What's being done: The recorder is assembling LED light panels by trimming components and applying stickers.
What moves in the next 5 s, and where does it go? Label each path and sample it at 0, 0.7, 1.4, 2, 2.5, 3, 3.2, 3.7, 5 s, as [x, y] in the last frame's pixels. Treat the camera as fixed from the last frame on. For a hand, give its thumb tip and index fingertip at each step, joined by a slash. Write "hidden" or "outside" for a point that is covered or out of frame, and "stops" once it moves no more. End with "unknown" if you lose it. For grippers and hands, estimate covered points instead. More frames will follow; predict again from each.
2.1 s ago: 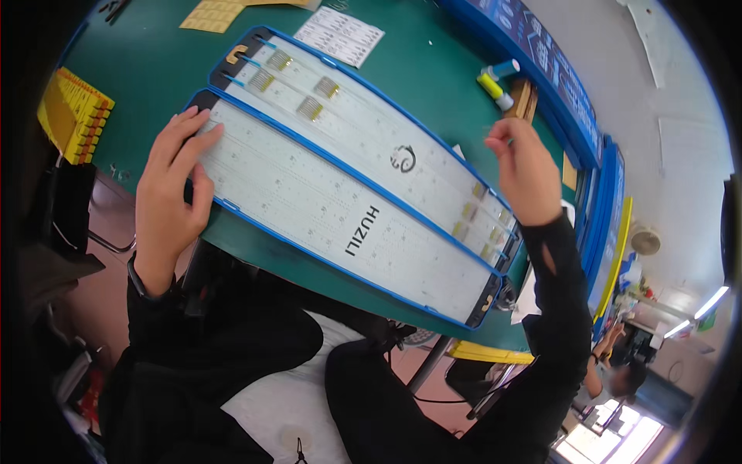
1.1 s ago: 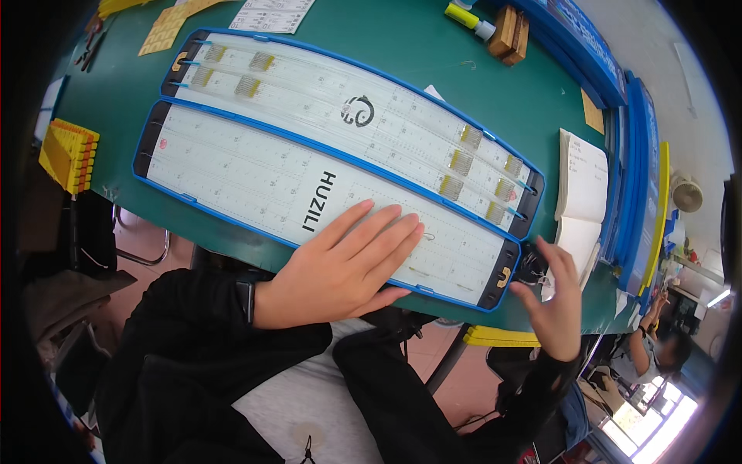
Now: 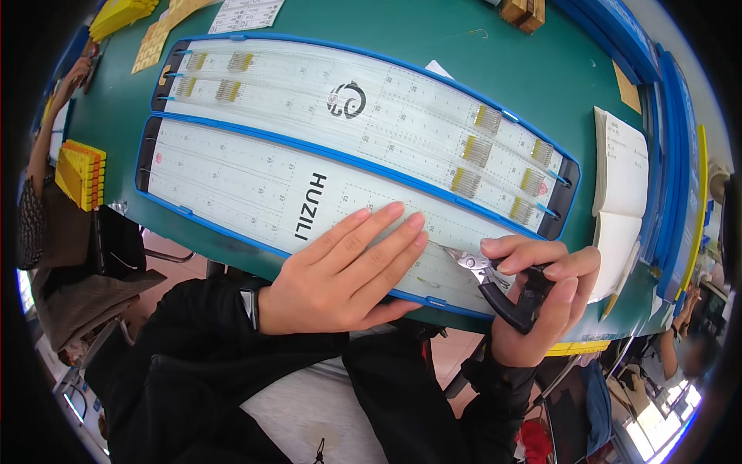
black-handled pliers: [501, 284] [501, 284] [502, 281] hidden hidden hidden hidden [548, 286] [540, 294]
thin fishing line with hooks: [438, 245] [442, 247] [441, 245] hidden hidden hidden hidden hidden [487, 264]
left hand: [404, 293]/[416, 236] [405, 294]/[419, 237] [411, 293]/[419, 234] [419, 298]/[386, 276] [409, 300]/[394, 266] [436, 343]/[451, 270] [444, 334]/[474, 263] [444, 310]/[472, 249] [443, 308]/[468, 245]
right hand: [574, 283]/[550, 266] [578, 270]/[559, 275] [581, 267]/[559, 270] [552, 98]/[554, 69] [517, 71]/[519, 66] [525, 273]/[531, 275] [504, 276]/[505, 275] [626, 296]/[595, 288] [621, 295]/[590, 301]

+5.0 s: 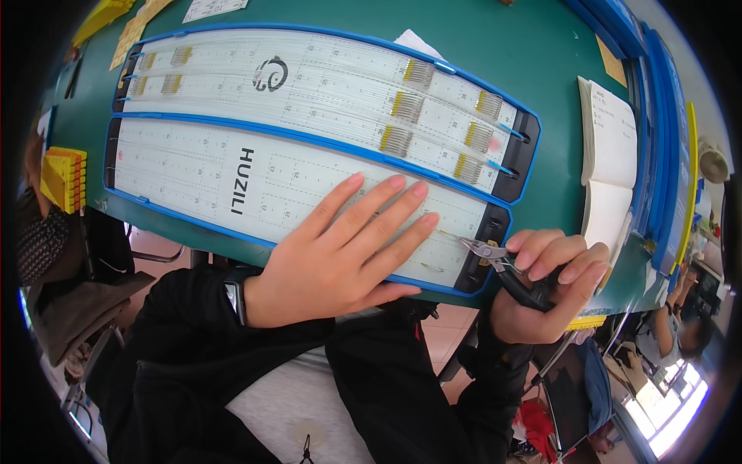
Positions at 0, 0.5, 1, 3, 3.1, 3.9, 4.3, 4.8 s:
left hand: [407, 286]/[426, 216] [407, 286]/[428, 216] [406, 285]/[409, 225] [405, 287]/[419, 224] unknown

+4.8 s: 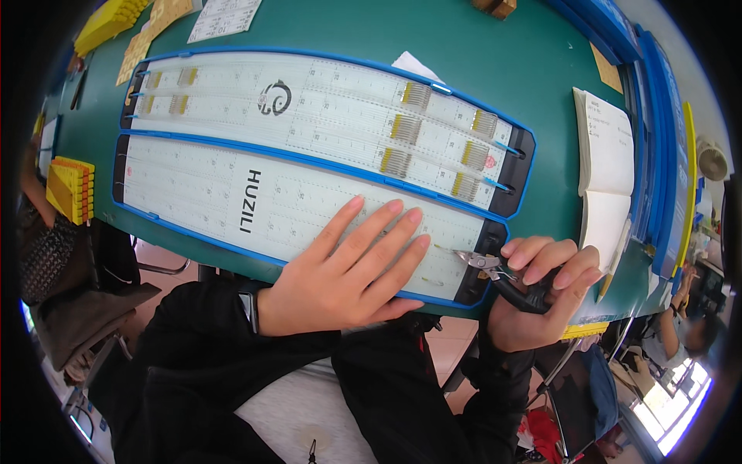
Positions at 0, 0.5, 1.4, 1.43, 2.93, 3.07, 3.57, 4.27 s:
black-handled pliers: [503, 275] [539, 274] stops
left hand: [409, 298]/[419, 238] [390, 287]/[362, 275] [343, 277]/[338, 253] [336, 271]/[331, 246] [313, 454]/[351, 453] [275, 440]/[294, 440] [144, 203]/[165, 214] [122, 194]/[123, 180]
right hand: [602, 278]/[561, 276] [487, 272]/[534, 236] [571, 338]/[573, 340] [570, 337]/[572, 339] outside unknown

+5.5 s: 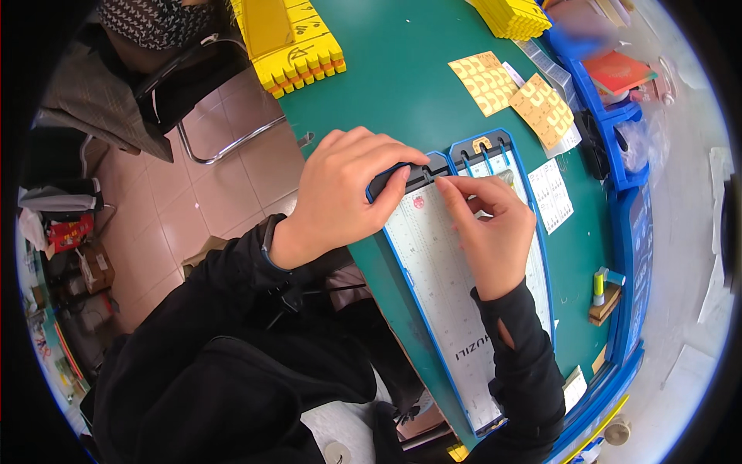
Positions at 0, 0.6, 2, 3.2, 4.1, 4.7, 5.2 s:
black-handled pliers: [499, 432] [499, 432] [499, 432] [499, 432] [510, 414] [505, 412] [504, 413]
thin fishing line with hooks: [432, 176] hidden hidden [481, 376] [479, 377] [491, 385] [491, 386]
left hand: [397, 170]/[415, 162] [390, 231]/[436, 200] [383, 221]/[438, 193] [443, 398]/[486, 376] [443, 398]/[485, 372] [446, 398]/[482, 373] [451, 399]/[480, 373]
right hand: [445, 190]/[447, 185] [560, 305]/[565, 301] [557, 298]/[559, 299] [485, 437]/[515, 423] [537, 425]/[538, 416] [537, 421]/[528, 416] [537, 418]/[528, 418]

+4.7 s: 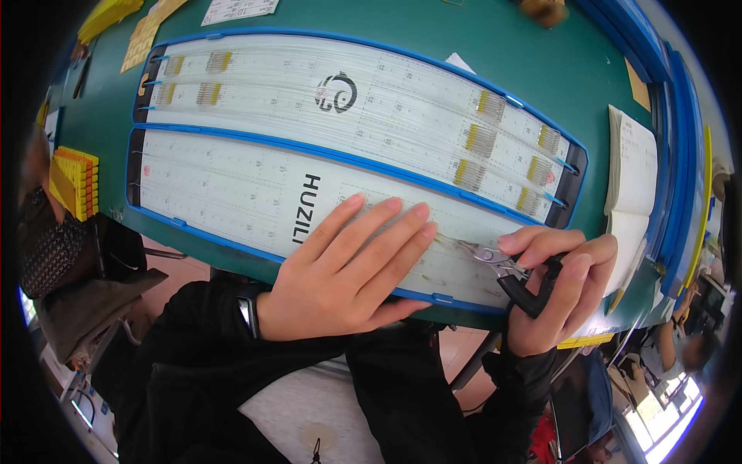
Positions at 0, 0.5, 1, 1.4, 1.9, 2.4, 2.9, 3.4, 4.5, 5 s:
black-handled pliers: [512, 271] [512, 273] [510, 273] [587, 275] [523, 274] [511, 277] [511, 274] [509, 274] [598, 266] [506, 282]
left hand: [412, 293]/[421, 229] [413, 293]/[418, 230] [410, 292]/[418, 232] [403, 296]/[407, 257] [408, 293]/[414, 258] [412, 294]/[416, 256] [414, 294]/[412, 258] [412, 294]/[411, 259] [403, 294]/[407, 256] [411, 295]/[414, 258]
right hand: [582, 261]/[566, 256] [582, 256]/[569, 258] [579, 256]/[565, 255] [653, 297]/[639, 278] [594, 274]/[585, 263] [575, 266]/[571, 261] [578, 259]/[571, 260] [574, 258]/[569, 258] [655, 291]/[648, 262] [566, 278]/[570, 267]

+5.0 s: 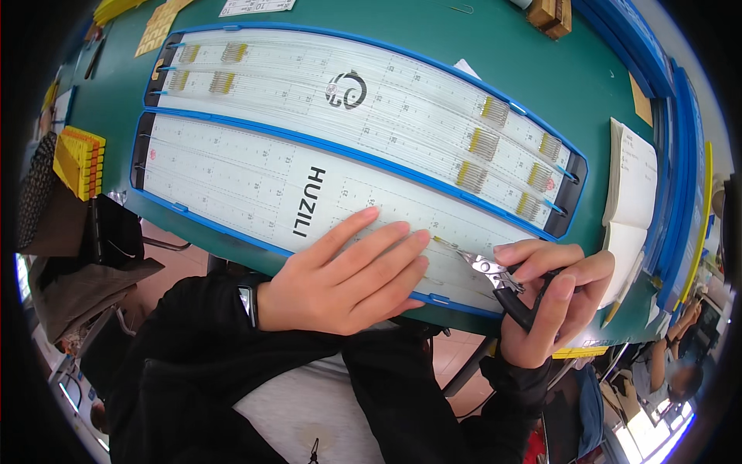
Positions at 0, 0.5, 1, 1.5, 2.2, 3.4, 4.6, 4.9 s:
left hand: [408, 294]/[414, 257] [410, 294]/[414, 257] [408, 295]/[412, 256] [409, 295]/[415, 256] [411, 297]/[412, 261] [406, 298]/[406, 261] [411, 296]/[400, 267] [412, 297]/[397, 268]
right hand: [564, 280]/[568, 270] [562, 270]/[565, 268] [564, 266]/[565, 268] [564, 262]/[565, 263] [579, 269]/[573, 266] [564, 259]/[566, 261] stops

